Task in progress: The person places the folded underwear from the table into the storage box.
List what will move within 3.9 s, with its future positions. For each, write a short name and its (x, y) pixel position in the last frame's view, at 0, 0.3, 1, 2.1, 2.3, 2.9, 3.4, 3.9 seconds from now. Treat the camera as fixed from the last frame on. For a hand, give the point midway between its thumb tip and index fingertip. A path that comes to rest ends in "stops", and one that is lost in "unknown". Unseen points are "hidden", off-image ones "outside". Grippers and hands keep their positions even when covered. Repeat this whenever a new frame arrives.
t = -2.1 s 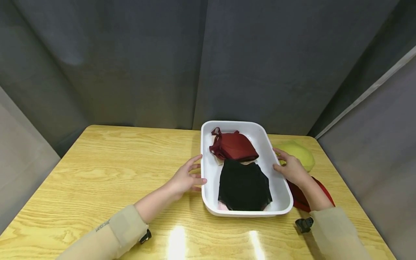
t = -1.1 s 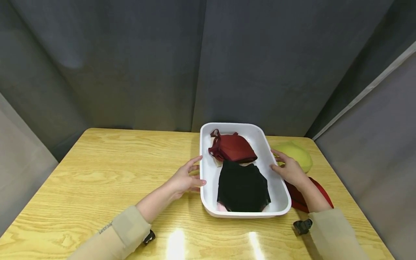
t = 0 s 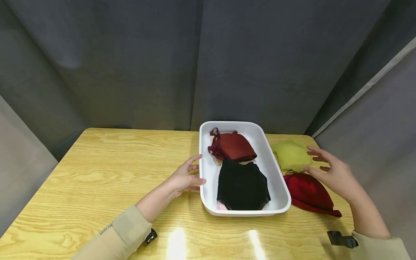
folded bright red bra: (308, 193) (308, 193) (308, 193) (308, 192) (308, 191) (309, 190) (315, 187) (318, 178)
right hand: (308, 157) (316, 162) (313, 179) (310, 180) (310, 180) (313, 178) (320, 174) (325, 165)

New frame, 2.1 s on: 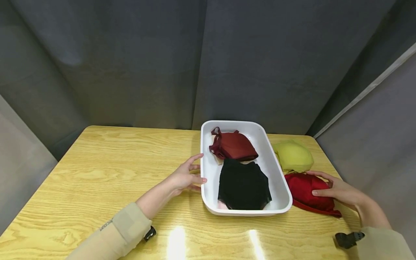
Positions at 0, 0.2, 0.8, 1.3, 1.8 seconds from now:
folded bright red bra: (309, 193) (309, 191) (311, 190) (317, 187) (320, 178)
right hand: (312, 181) (312, 180) (315, 178) (322, 175) (327, 165)

